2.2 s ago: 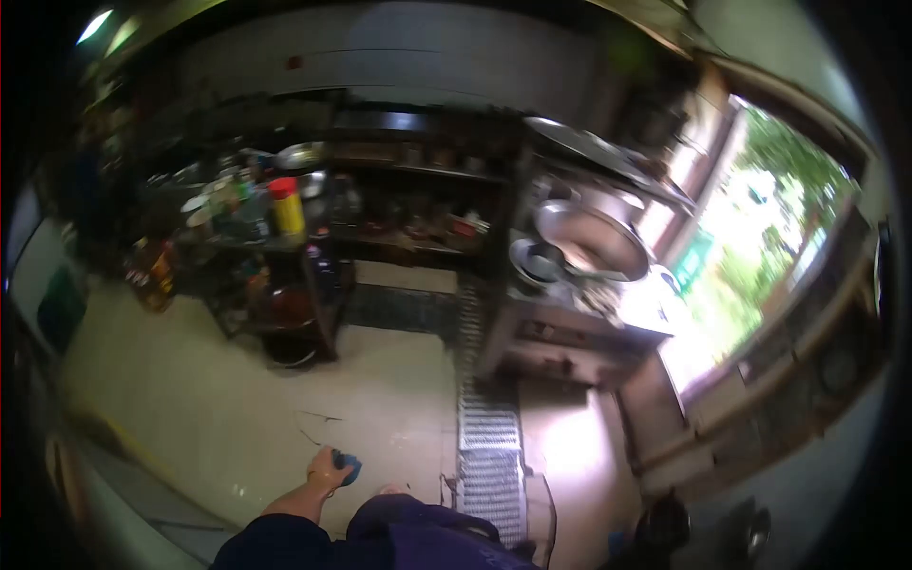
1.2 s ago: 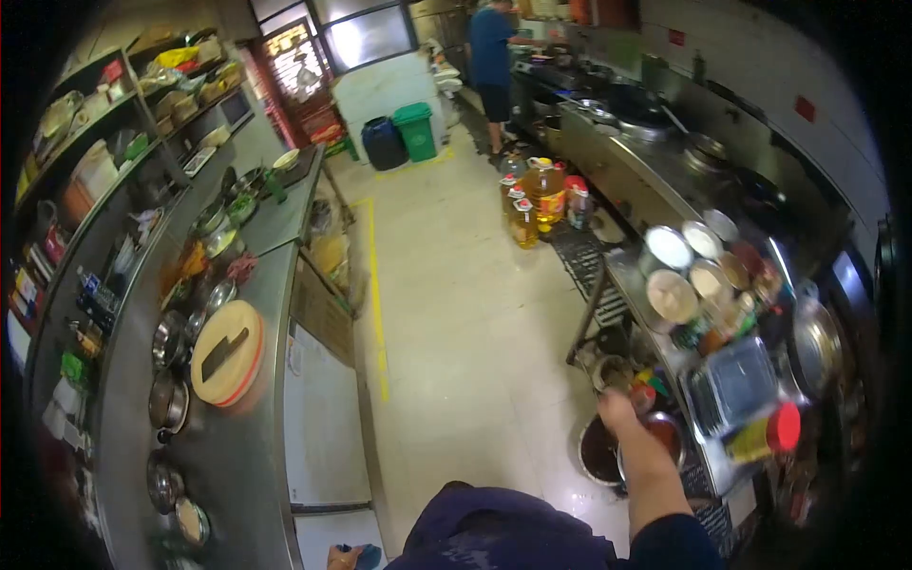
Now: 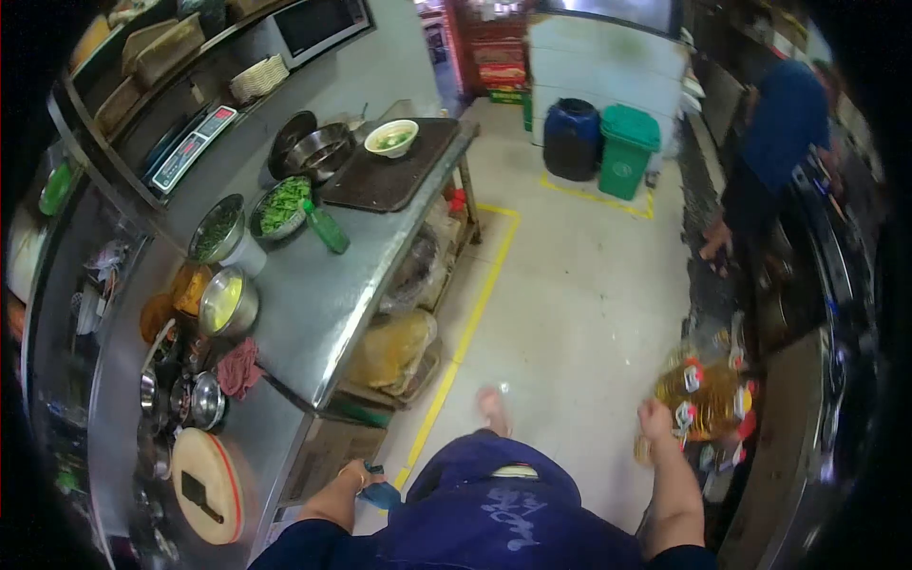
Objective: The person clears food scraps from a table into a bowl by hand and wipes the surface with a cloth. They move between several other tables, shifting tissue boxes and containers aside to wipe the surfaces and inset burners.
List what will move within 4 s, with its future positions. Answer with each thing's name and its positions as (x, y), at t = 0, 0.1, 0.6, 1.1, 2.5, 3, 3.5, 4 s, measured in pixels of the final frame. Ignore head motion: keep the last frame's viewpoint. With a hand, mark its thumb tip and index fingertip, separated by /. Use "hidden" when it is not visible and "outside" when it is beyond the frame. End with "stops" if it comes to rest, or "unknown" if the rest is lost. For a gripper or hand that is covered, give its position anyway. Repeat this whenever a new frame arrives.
blue cleaning cloth: (379, 493) (389, 467) (486, 201) (496, 76) (445, 29) (421, 25) (396, 24) (398, 26)
left hand: (386, 480)/(363, 466) (392, 453)/(372, 447) (489, 201)/(483, 204) (492, 73)/(490, 75) (435, 31)/(438, 34) (418, 27)/(419, 30) (393, 23)/(390, 23) (393, 25)/(393, 25)
right hand: (641, 413)/(644, 410) (635, 335)/(639, 330) (634, 300)/(633, 305) (589, 129)/(592, 132) (442, 26)/(442, 30) (420, 21)/(419, 25) (400, 22)/(398, 26) (405, 25)/(406, 26)

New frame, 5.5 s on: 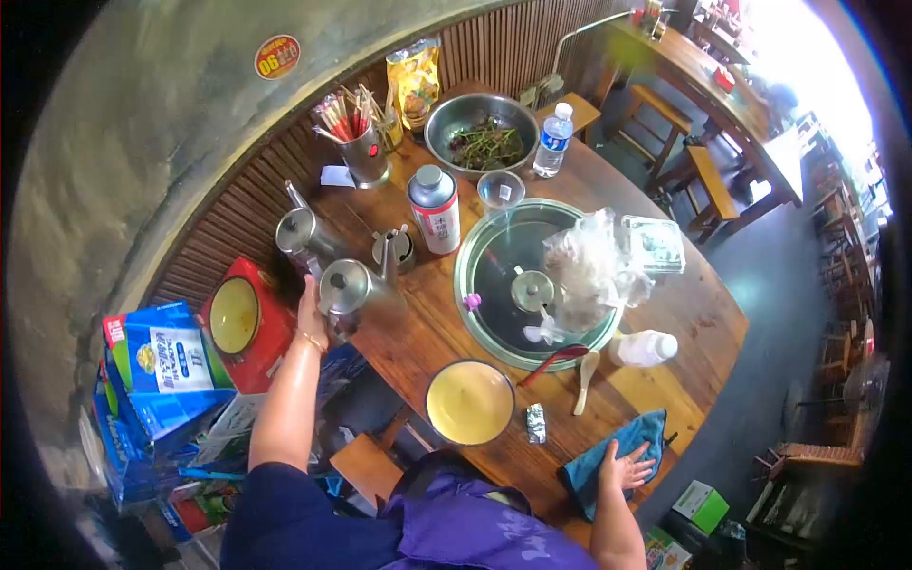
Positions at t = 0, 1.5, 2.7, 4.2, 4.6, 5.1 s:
blue cleaning cloth: (613, 459) (616, 458) (615, 456) (593, 459) (594, 466) (586, 477)
steel long-spout kettle: (359, 295) (330, 284) (328, 240) stops
steel long-spout kettle: (306, 238) (278, 226) stops
small purple object: (472, 301) (472, 301) (474, 301) (279, 402) (334, 469) hidden
left hand: (306, 274)/(334, 273) (332, 305)/(316, 308) (480, 305)/(481, 286) (273, 404)/(268, 400) (312, 444)/(322, 450) (453, 242)/(386, 184)
right hand: (613, 444)/(650, 444) (618, 442)/(650, 443) (620, 441)/(650, 443) (588, 434)/(605, 418) (596, 461)/(608, 445) (585, 482)/(596, 465)

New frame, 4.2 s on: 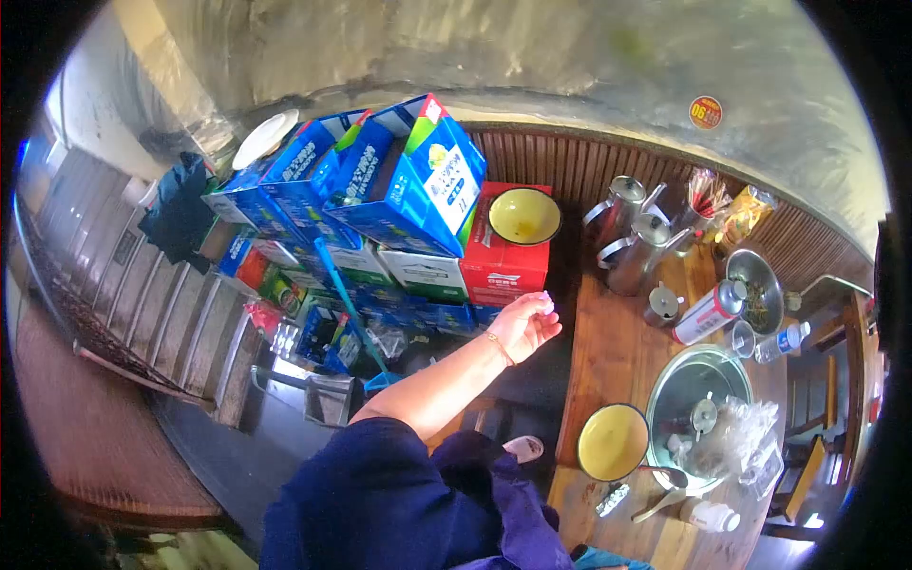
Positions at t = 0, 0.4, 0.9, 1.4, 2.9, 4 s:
blue cleaning cloth: (606, 560) (595, 567) (587, 568) (590, 563) outside hidden
steel bowl of grape stems: (752, 292) (752, 292) (752, 292) (752, 292) (789, 239) hidden
small purple object: (547, 305) (529, 394) hidden hidden (757, 265) hidden
white and red gas canister: (710, 312) (710, 312) (710, 312) (706, 253) (711, 264) (711, 264)
left hand: (546, 301)/(543, 295) (542, 355)/(542, 367) (722, 338)/(725, 268) (728, 253)/(723, 224) (767, 256)/(768, 261) unknown
right hand: (626, 540)/(645, 540) (599, 565)/(619, 561) outside/(601, 566) (584, 568)/(603, 566) (599, 569)/outside unknown

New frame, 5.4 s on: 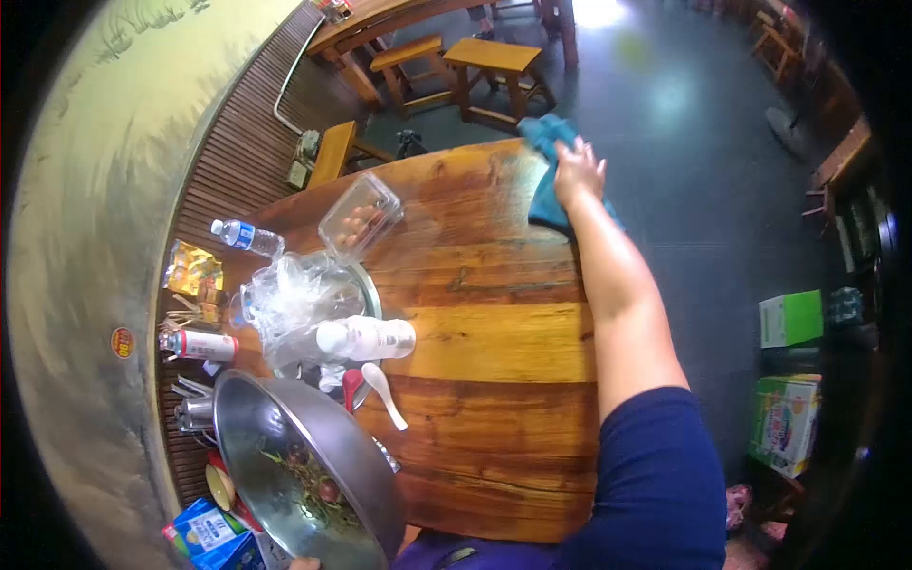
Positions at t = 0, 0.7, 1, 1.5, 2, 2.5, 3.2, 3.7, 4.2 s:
blue cleaning cloth: (559, 178) (545, 447) (506, 536) outside outside hidden hidden hidden hidden
steel bowl of grape stems: (306, 473) (337, 450) (446, 451) (603, 482) (749, 555) (789, 533) (847, 440) hidden hidden
small purple object: hidden (319, 546) (362, 525) hidden hidden hidden hidden hidden hidden
left hand: (312, 561)/(321, 533) (317, 524)/(321, 516) (372, 506)/(378, 499) outside/(509, 564) outside/(725, 568) unknown
right hand: (566, 168)/(558, 151) (538, 452)/(532, 434) (441, 528)/(435, 516) (626, 550)/(638, 534) outside unknown

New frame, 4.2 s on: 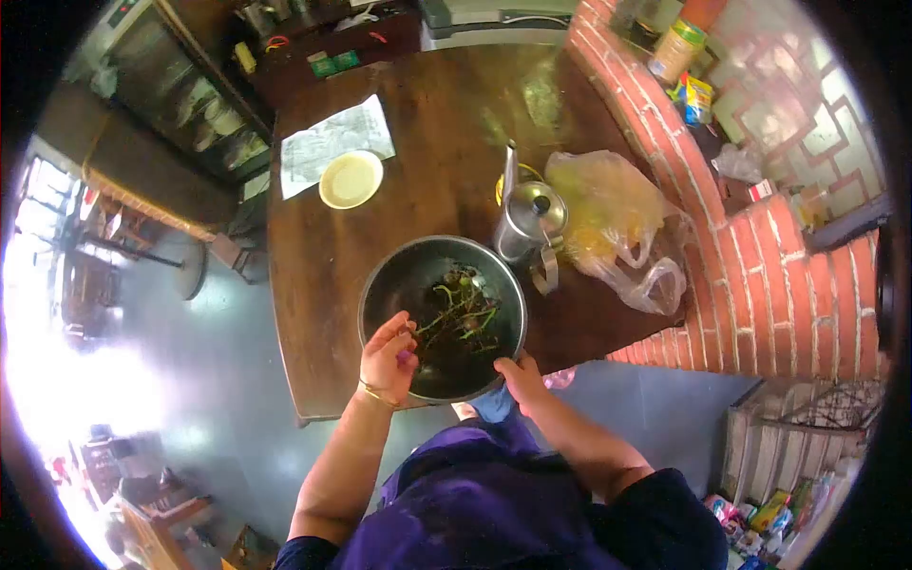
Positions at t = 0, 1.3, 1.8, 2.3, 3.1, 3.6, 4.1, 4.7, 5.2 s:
blue cleaning cloth: (493, 403) (376, 281) (347, 354) (352, 209) (334, 92) (302, 170) (358, 316) stops
steel bowl of grape stems: (442, 319) (440, 257) stops
small purple object: (405, 355) hidden (224, 404) hidden hidden hidden hidden hidden hidden
printed paper sheet: (335, 144) (335, 144) (335, 144) (335, 144) (335, 144) (335, 144) (335, 144) (337, 133) (324, 173)
small cream bowl: (351, 180) (351, 180) (351, 180) (379, 158) (414, 147) stops
left hand: (408, 335)/(407, 316) (91, 397)/(107, 398) (227, 386)/(231, 385) (294, 295)/(293, 291) (296, 294)/(288, 288) (295, 300)/(287, 302) stops
right hand: (496, 363)/(495, 359) (337, 281)/(337, 251) (315, 363)/(313, 344) (328, 178)/(340, 163) (312, 98)/(308, 91) (271, 183)/(265, 179) (348, 129)/(354, 116) (313, 181)/(319, 153) (424, 126)/(427, 112)

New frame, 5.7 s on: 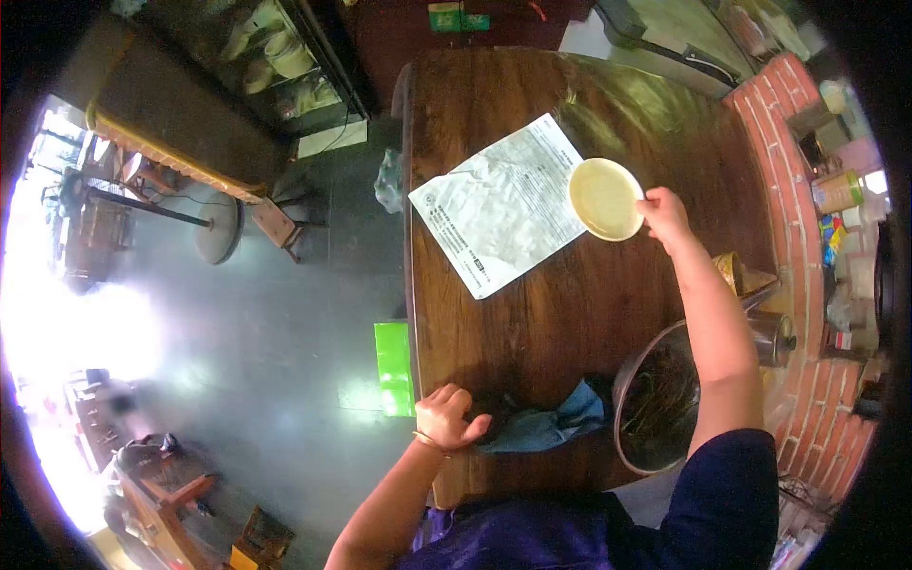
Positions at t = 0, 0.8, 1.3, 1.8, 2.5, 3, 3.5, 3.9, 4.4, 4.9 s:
blue cleaning cloth: (544, 423) (568, 269) (564, 253) (564, 246) (573, 241) (572, 250) (568, 317) (512, 541) outside hidden
left hand: (493, 416)/(464, 408) (489, 422)/(466, 415) (487, 427)/(471, 420) (483, 436)/(471, 424) (484, 434)/(470, 427) (484, 427)/(469, 423) (481, 415)/(467, 417) (418, 465)/(406, 469) (400, 509)/(396, 506) unknown
right hand: (640, 201)/(644, 195) (572, 309)/(574, 274) (565, 291)/(572, 261) (565, 291)/(572, 263) (569, 293)/(575, 268) (568, 294)/(576, 270) (552, 316)/(557, 294) (503, 505)/(491, 500) (562, 560)/(551, 557) (654, 427)/(652, 421)

